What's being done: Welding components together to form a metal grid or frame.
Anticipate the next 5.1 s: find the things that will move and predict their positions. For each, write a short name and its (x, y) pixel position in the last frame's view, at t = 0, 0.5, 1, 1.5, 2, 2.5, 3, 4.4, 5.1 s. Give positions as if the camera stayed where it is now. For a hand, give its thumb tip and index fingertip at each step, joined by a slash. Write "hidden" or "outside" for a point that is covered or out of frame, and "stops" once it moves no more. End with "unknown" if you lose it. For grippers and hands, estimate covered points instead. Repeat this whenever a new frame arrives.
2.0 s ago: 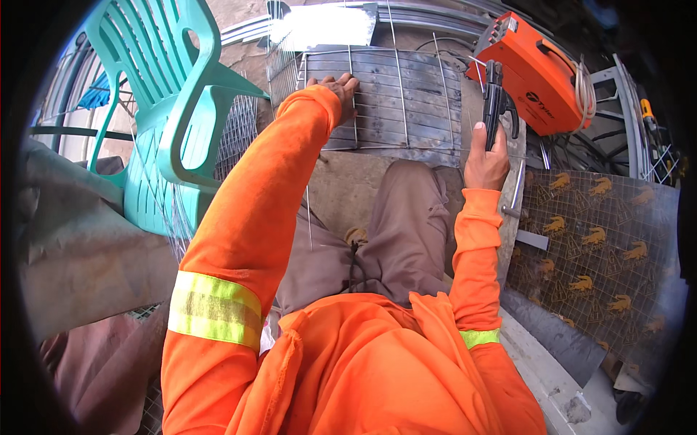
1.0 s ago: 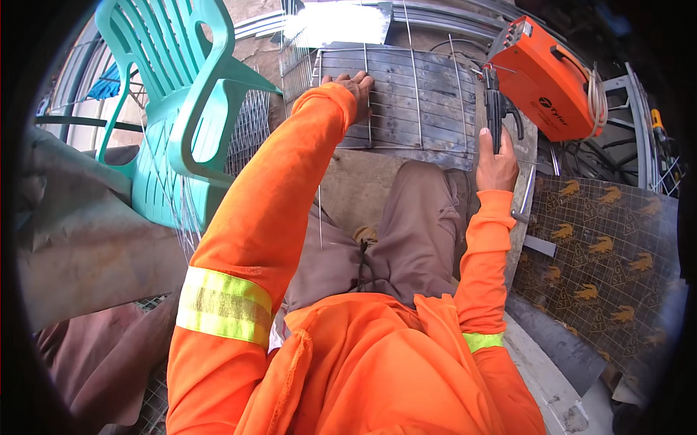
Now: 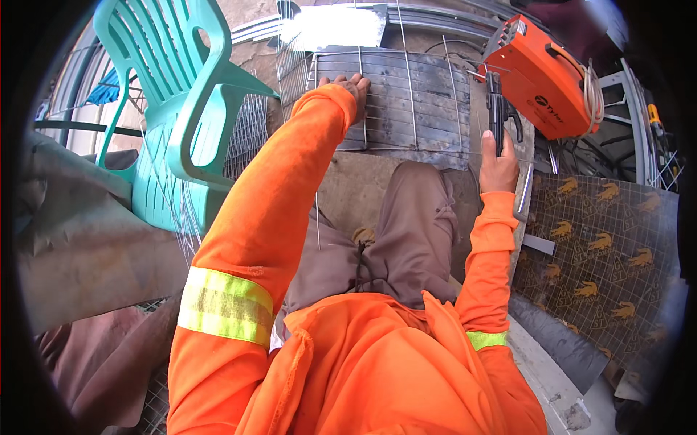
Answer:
black welding electrode holder: (497, 114) (512, 118) (509, 119) (499, 122) (499, 122) (449, 84) (413, 87) stops
right hand: (488, 133)/(491, 134) (501, 133)/(496, 138) (494, 135)/(493, 137) (487, 136)/(488, 137) (486, 136)/(490, 132) (445, 106)/(441, 115) (403, 105)/(406, 116) stops

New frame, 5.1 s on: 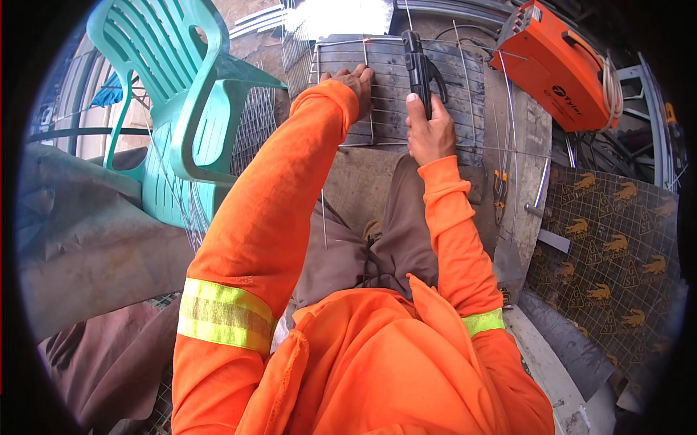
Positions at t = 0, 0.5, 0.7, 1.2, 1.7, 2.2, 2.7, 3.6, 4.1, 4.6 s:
black welding electrode holder: (419, 76) (417, 77) (424, 75) (417, 76) (434, 77) (532, 156) (580, 235) (567, 267) (561, 273) (521, 263)
welded wire grid: (409, 94) (410, 94) (410, 93) (408, 93) (417, 90) (420, 90) (421, 89) (409, 92) (410, 93) (394, 88)
left hand: (371, 105)/(365, 80) (370, 105)/(368, 79) (370, 104)/(366, 78) (371, 104)/(366, 79) (372, 105)/(368, 81) (371, 102)/(368, 82) (327, 193)/(332, 186) (311, 193)/(319, 190) (306, 197)/(323, 198) (289, 208)/(305, 206)
right hand: (412, 97)/(411, 107) (411, 98)/(409, 107) (415, 97)/(413, 105) (408, 97)/(414, 107) (425, 98)/(422, 110) (522, 182)/(512, 180) (572, 250)/(567, 232) (560, 275)/(557, 261) (546, 270)/(542, 272) (512, 267)/(510, 270)

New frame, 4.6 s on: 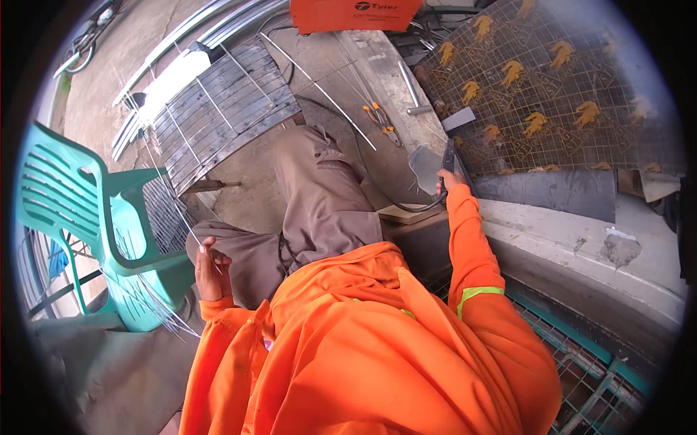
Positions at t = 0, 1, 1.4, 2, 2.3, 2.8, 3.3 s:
welded wire grid: (218, 109) (216, 106) (229, 101) (216, 103) (195, 73) (198, 62) (224, 109)
left hand: (201, 243)/(213, 235) (189, 248)/(201, 239) (227, 239)/(229, 231) (222, 251)/(218, 229) (212, 255)/(207, 230) (228, 249)/(222, 228) (223, 301)/(218, 269)
right hand: (441, 173)/(444, 177) (434, 173)/(443, 168) (445, 162)/(457, 156) (377, 124)/(365, 120) (395, 120)/(381, 110) (428, 137)/(410, 124) (430, 169)/(410, 157)

